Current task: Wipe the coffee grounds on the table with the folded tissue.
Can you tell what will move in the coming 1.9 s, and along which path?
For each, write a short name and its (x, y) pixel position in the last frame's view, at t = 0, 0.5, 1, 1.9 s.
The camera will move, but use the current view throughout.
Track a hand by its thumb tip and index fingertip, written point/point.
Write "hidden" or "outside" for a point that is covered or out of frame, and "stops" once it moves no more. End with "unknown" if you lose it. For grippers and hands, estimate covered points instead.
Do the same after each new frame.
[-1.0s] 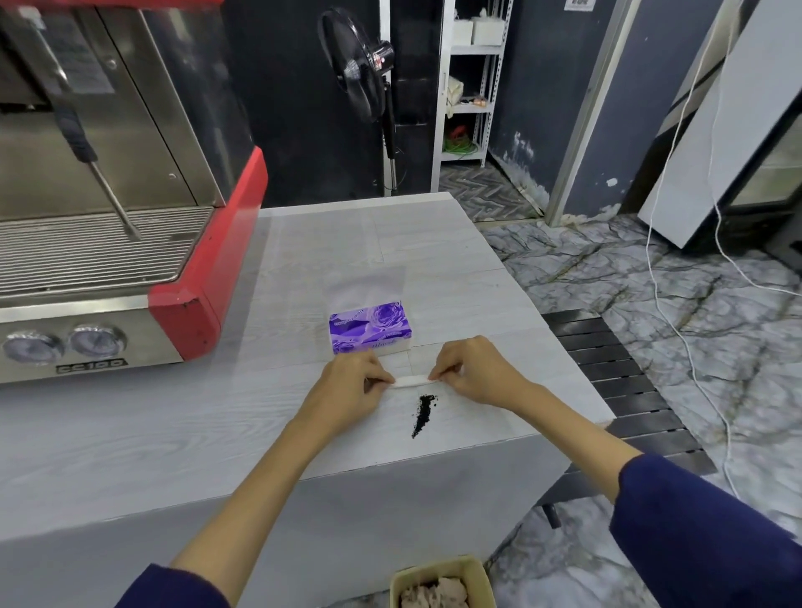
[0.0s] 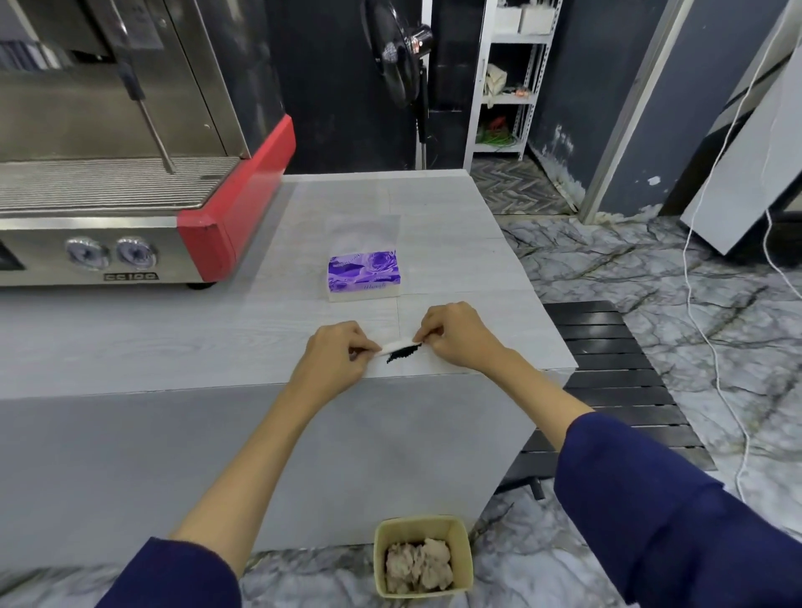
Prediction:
folded white tissue: (399, 346) (405, 365) (409, 383) (402, 330)
black coffee grounds: (403, 353) (409, 370) hidden hidden
left hand: (369, 349)/(380, 348) (373, 363)/(384, 364) (369, 377)/(385, 377) (364, 323)/(385, 323)
right hand: (437, 337)/(417, 343) (448, 360)/(426, 365) (454, 381)/(434, 383) (442, 327)/(420, 330)

